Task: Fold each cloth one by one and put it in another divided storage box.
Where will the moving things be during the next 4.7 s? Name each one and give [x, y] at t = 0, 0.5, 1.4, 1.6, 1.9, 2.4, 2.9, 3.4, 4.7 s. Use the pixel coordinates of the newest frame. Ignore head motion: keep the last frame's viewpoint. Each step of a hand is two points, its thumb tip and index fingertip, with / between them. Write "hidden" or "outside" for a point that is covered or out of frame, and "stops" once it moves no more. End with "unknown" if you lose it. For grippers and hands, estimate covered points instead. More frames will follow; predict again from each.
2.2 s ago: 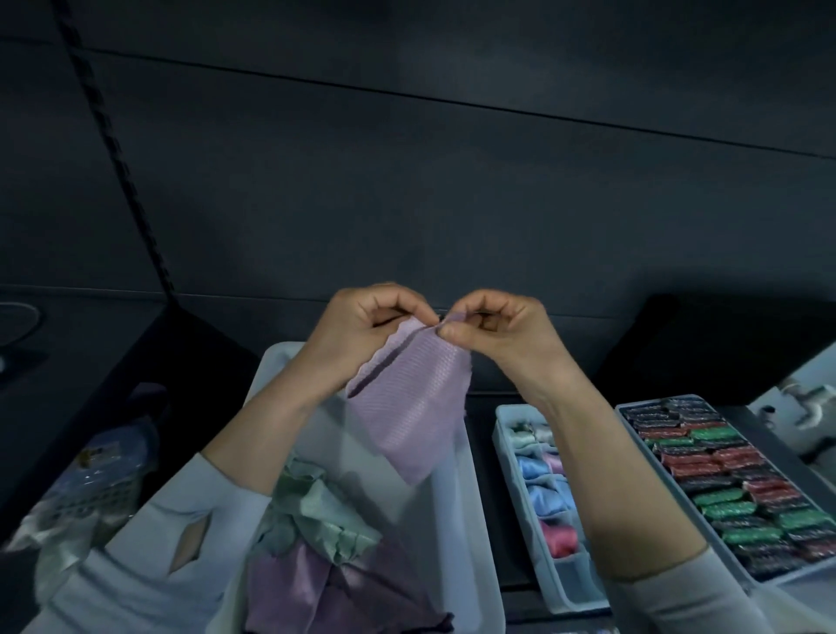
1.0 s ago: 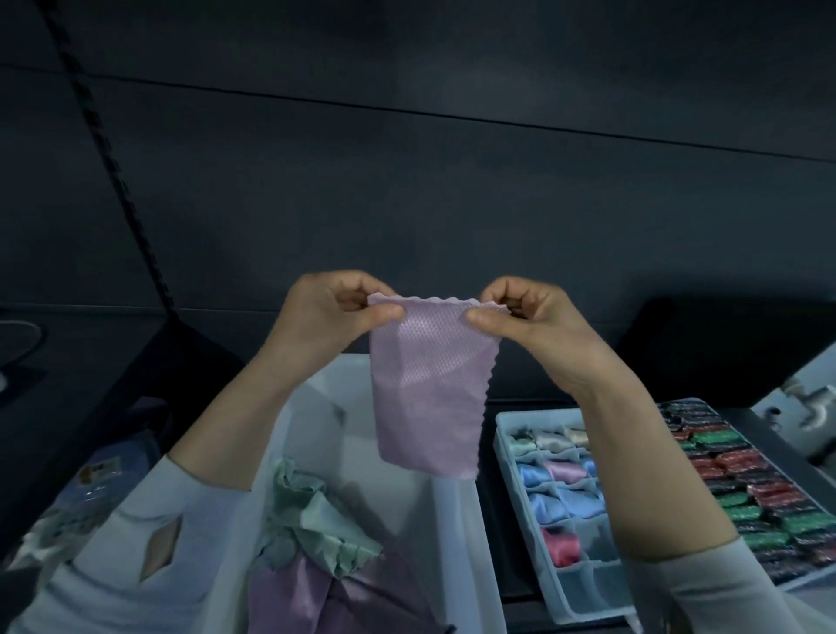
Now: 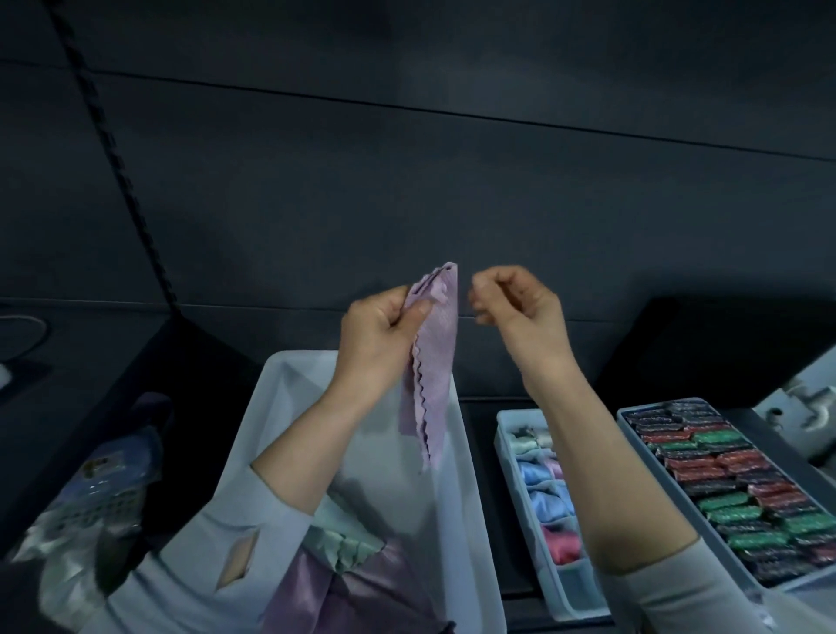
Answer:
lilac cloth: [434, 359] [443, 395] [458, 383] [453, 372] [477, 360] [550, 396] [623, 467] [612, 536] [593, 541]
left hand: [425, 302]/[434, 308] [430, 370]/[436, 363] [448, 362]/[455, 365] [444, 356]/[452, 353] [471, 382]/[466, 347] [537, 409]/[523, 377] [566, 462]/[608, 470] [552, 543]/[559, 514] [371, 504]/[398, 468]
right hand: [473, 281]/[469, 285] [453, 358]/[439, 357] [487, 376]/[469, 349] [461, 419]/[456, 361] [492, 377]/[491, 380] [543, 402]/[536, 387] [621, 448]/[600, 445] [613, 542]/[609, 527] [482, 470]/[467, 457]

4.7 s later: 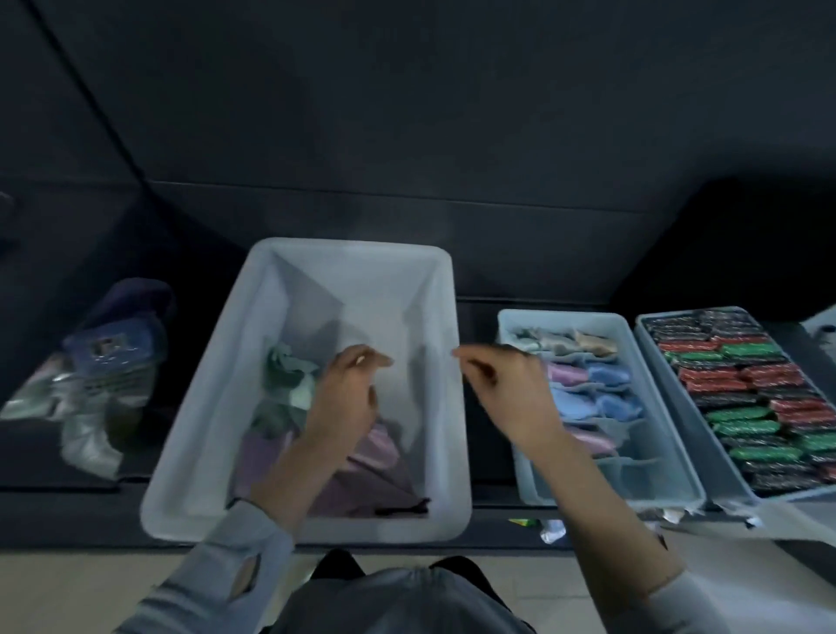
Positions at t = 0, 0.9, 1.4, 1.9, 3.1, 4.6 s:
mint green cloth: [295, 382] [383, 280] [359, 289] [369, 302] [408, 279] [396, 294]
left hand: [356, 393]/[385, 361] [366, 236]/[357, 242] [358, 220]/[361, 226] [360, 220]/[377, 247] [372, 216]/[367, 246] [403, 213]/[398, 219]
right hand: [468, 367]/[453, 353] [424, 229]/[420, 234] [429, 246]/[435, 225] [419, 237]/[416, 243] [439, 211]/[457, 216] [428, 241]/[444, 245]

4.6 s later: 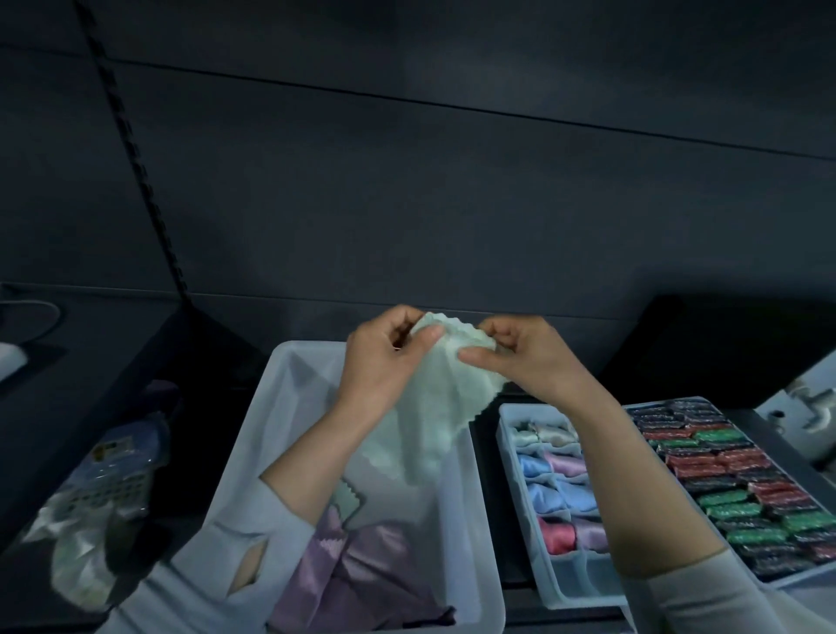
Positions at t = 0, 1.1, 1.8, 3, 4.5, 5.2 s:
mint green cloth: [435, 395] [438, 362] [430, 381] [430, 360] [662, 507] [636, 532]
left hand: [439, 329]/[435, 333] [449, 339]/[447, 309] [414, 292]/[426, 294] [431, 371]/[434, 352] [588, 510]/[611, 512] [589, 539]/[601, 528]
right hand: [459, 350]/[472, 354] [449, 320]/[445, 324] [441, 381]/[449, 391] [443, 391]/[439, 364] [667, 518]/[663, 503] [642, 533]/[632, 525]

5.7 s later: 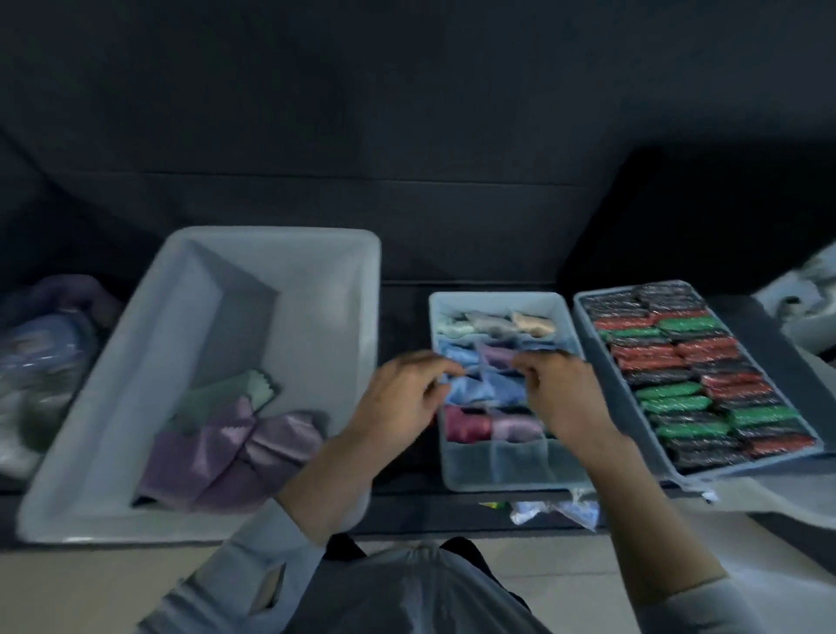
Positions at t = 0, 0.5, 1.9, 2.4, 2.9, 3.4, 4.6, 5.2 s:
mint green cloth: [536, 426] [501, 427] stops
mint green cloth: [222, 396] [250, 392] [153, 283] [192, 233] [179, 273] [225, 284] [212, 262] [168, 245]
left hand: [445, 385]/[460, 372] [238, 400]/[240, 369] [225, 190]/[221, 198] [155, 182]/[167, 195] [147, 142]/[147, 145] [210, 274]/[197, 270] [147, 201]/[144, 209] [196, 157]/[203, 145]
right hand: [533, 373]/[510, 363] [315, 374]/[291, 372] [246, 181]/[249, 182] [343, 149]/[341, 141] [301, 174]/[326, 203] [333, 182]/[345, 193] [316, 178]/[336, 187] [240, 142]/[225, 143]

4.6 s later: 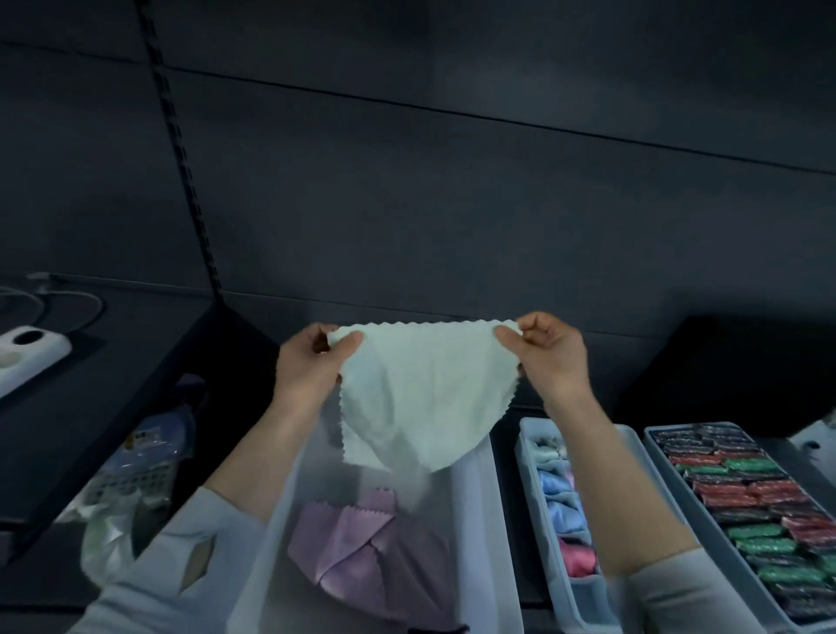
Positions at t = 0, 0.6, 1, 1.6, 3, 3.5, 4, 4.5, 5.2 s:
mint green cloth: [425, 390] [432, 381] [452, 373] [434, 379] [451, 404] [442, 366] [450, 388] [442, 378] [470, 387]
left hand: [358, 334]/[348, 339] [436, 315]/[440, 307] [422, 294]/[455, 307] [433, 321]/[443, 315] [436, 343]/[430, 355] [449, 326]/[443, 355] [457, 343]/[466, 336] [423, 303]/[434, 306] [441, 351]/[458, 338]
right hand: [494, 330]/[515, 339] [470, 309]/[458, 308] [458, 327]/[457, 310] [472, 338]/[476, 319] [484, 351]/[490, 347] [459, 328]/[452, 334] [464, 318]/[453, 324] [452, 385]/[440, 377] [494, 367]/[483, 375]

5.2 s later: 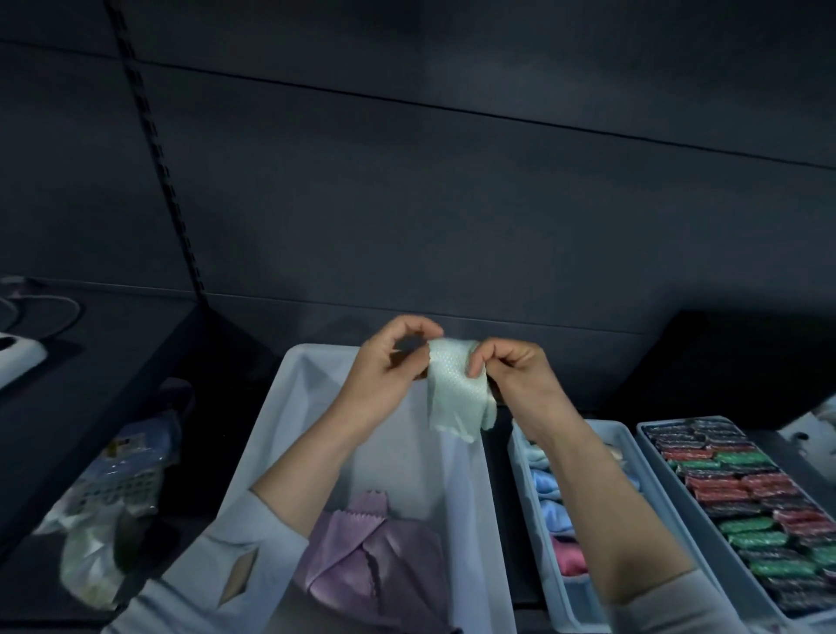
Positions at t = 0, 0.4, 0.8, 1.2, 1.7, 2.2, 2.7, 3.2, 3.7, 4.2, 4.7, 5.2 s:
mint green cloth: [458, 388] [436, 393] [419, 404] [442, 433] [564, 532] [617, 583] [581, 603] stops
pink cloth: [340, 552] [340, 552] [340, 552] [340, 552] [340, 552] [340, 552] [340, 552] [340, 552] [355, 565] [414, 447] [408, 408] [404, 436]
left hand: [428, 351]/[445, 338] [432, 376]/[435, 372] [417, 395]/[425, 388] [426, 452]/[453, 425] [540, 520]/[555, 523] [562, 567]/[588, 543] [556, 592]/[548, 544] [553, 569]/[558, 524] [381, 522]/[372, 518] [365, 423]/[339, 419] [308, 325]/[317, 324] [422, 365]/[429, 343]
right hand: [484, 367]/[472, 376] [474, 395]/[447, 357] [430, 431]/[426, 414] [450, 447]/[461, 424] [566, 529]/[573, 524] [633, 599]/[619, 573] [596, 602]/[580, 578] [582, 546]/[572, 546] [433, 503]/[418, 489] [449, 379]/[457, 386] [481, 364]/[459, 369] [428, 365]/[435, 358]

